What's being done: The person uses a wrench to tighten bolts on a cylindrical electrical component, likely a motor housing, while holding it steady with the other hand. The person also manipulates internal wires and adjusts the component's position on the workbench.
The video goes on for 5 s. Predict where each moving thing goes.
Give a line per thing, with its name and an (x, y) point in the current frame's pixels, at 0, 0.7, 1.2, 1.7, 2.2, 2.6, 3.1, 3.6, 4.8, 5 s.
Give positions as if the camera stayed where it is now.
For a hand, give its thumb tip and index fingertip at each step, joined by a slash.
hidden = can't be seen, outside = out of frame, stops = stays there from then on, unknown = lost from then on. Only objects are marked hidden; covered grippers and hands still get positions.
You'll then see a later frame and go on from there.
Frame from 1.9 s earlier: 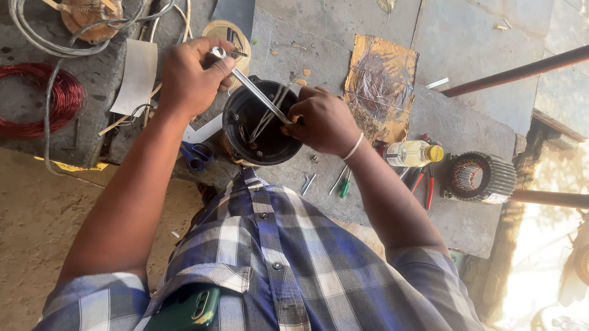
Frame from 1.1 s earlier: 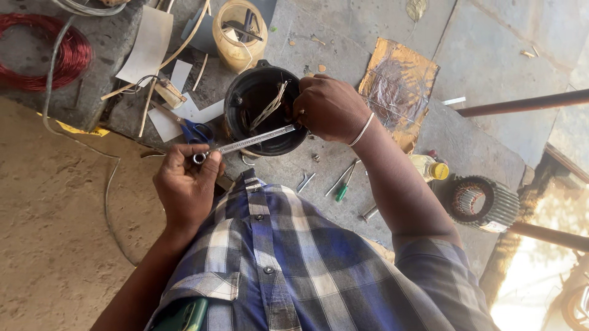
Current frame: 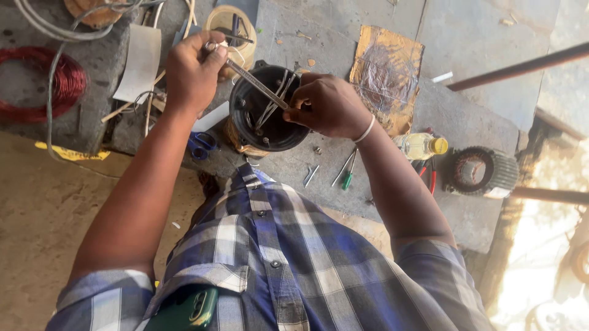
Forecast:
silver ring wrench: (254, 82) (251, 139) (246, 122) (256, 89) (252, 88) (246, 119) (245, 127) (244, 119) (266, 91) (264, 94)
cylindrical pump motor housing: (269, 109) (264, 107) (266, 108) (268, 115) (268, 112) (266, 110) (266, 107) (266, 111) (270, 128) (272, 124)
left hand: (225, 49)/(226, 41) (225, 151)/(218, 149) (217, 122)/(204, 114) (231, 68)/(226, 54) (223, 58)/(223, 54) (212, 115)/(207, 111) (213, 128)/(205, 128) (213, 112)/(205, 111) outside/(280, 8) outside/(252, 12)
right hand: (286, 117)/(294, 115) (289, 123)/(291, 116) (287, 124)/(292, 119) (286, 128)/(294, 122) (285, 116)/(291, 114) (289, 119)/(289, 117) (285, 120)/(288, 118) (290, 119)/(292, 117) (272, 56)/(257, 67) (294, 42)/(275, 53)

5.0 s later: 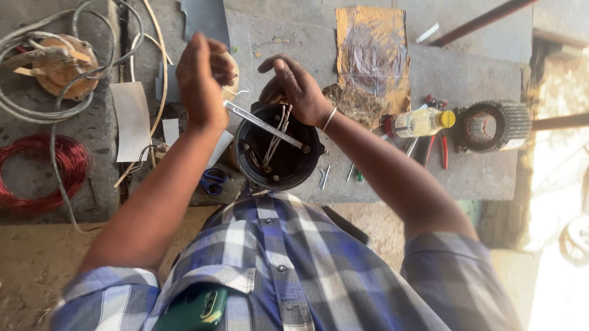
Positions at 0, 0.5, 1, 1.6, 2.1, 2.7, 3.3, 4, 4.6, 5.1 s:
silver ring wrench: (263, 125) (263, 99) (254, 169) (260, 158) (258, 151) (258, 147) (268, 126) (264, 124) (265, 174) (251, 167)
cylindrical pump motor housing: (277, 147) (269, 136) (262, 134) (264, 135) (268, 138) (272, 142) (278, 157) (270, 141) (266, 135) (263, 134)
left hand: (202, 31)/(229, 47) (246, 69)/(228, 89) (237, 169)/(219, 175) (244, 160)/(226, 170) (242, 149)/(222, 155) (199, 102)/(212, 87) (245, 52)/(264, 44) (256, 87)/(220, 106) (246, 200)/(238, 181) (242, 186)/(232, 173)
right hand: (277, 62)/(259, 75) (260, 58)/(250, 71) (253, 62)/(244, 74) (253, 64)/(248, 76) (254, 69)/(250, 79) (254, 76)/(248, 98) (258, 87)/(255, 107) (271, 57)/(258, 63) (264, 55)/(251, 65) (262, 54)/(250, 64)

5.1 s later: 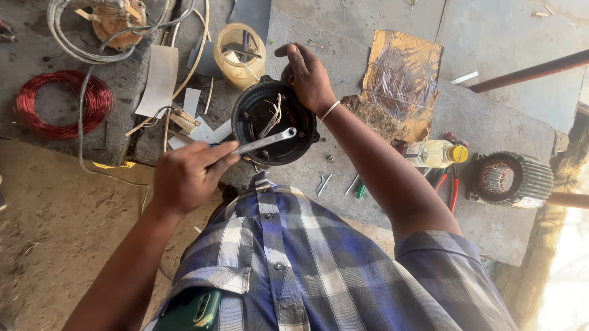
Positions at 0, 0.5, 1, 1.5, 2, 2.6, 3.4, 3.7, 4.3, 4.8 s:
silver ring wrench: (250, 146) (259, 138) (262, 136) (265, 131) (262, 118) (281, 104) (257, 99) (242, 148) (260, 142) (260, 142)
cylindrical pump motor housing: (273, 123) (274, 125) (276, 129) (277, 133) (281, 146) (280, 156) (277, 123) (272, 122) (271, 120) (275, 123)
left hand: (236, 161)/(232, 147) (251, 146)/(250, 133) (254, 144)/(249, 133) (257, 135)/(253, 123) (247, 77)/(263, 64) (299, 56)/(304, 45) (251, 69)/(238, 78) (223, 160)/(226, 142) (248, 149)/(250, 137) (249, 146)/(251, 136)
right hand: (290, 46)/(278, 55) (290, 47)/(279, 57) (289, 52)/(278, 63) (287, 58)/(278, 71) (275, 76)/(281, 105) (285, 89)/(286, 103) (286, 48)/(278, 64) (282, 49)/(277, 60) (280, 50)/(277, 59) (276, 60)/(275, 70)

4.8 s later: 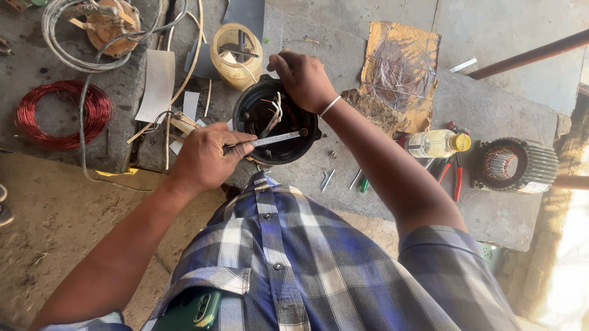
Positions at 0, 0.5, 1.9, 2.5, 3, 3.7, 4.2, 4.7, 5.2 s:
silver ring wrench: (262, 142) (263, 141) (280, 111) (268, 100) (265, 124) (263, 130) (265, 140) (261, 139) (263, 123)
left hand: (252, 146)/(253, 137) (233, 108)/(235, 90) (293, 85)/(256, 85) (269, 86)/(231, 76) (254, 132)/(246, 122) (252, 136)/(252, 124) (257, 148)/(254, 137) (213, 103)/(227, 94) (220, 65)/(240, 46)
right hand: (273, 59)/(273, 68) (268, 63)/(259, 98) (323, 47)/(285, 59) (305, 36)/(276, 44) (301, 41)/(272, 50) (296, 48)/(270, 59) (296, 51)/(272, 66) (298, 47)/(255, 84) (294, 55)/(258, 94)

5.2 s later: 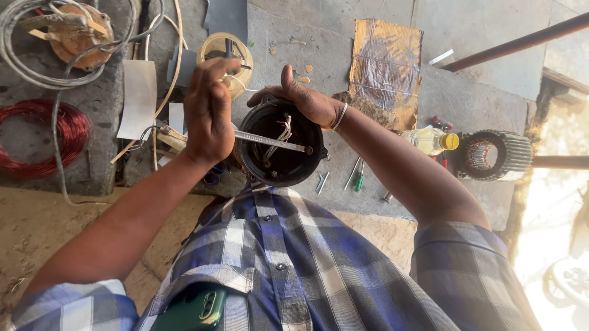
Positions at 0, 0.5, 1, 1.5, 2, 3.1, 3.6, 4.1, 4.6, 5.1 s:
silver ring wrench: (265, 141) (281, 116) (291, 110) (275, 107) (394, 185) (348, 183) stops
cylindrical pump motor housing: (280, 143) (281, 143) (276, 142) (272, 141) (272, 141) (248, 109) (232, 96) (220, 91) (208, 86) (242, 109)
left hand: (217, 86)/(234, 62) (277, 35)/(298, 0) outside (245, 64)/(213, 73) (314, 218)/(331, 202) (264, 106)/(224, 122) (220, 52)/(197, 60) unknown
right hand: (289, 67)/(250, 104) (306, 65)/(262, 100) (318, 51)/(262, 87) (345, 173)/(323, 162) (368, 188)/(357, 191) (350, 192)/(353, 186) (360, 194)/(359, 192) (364, 196)/(360, 194) (362, 201)/(357, 197) (355, 204)/(355, 202)

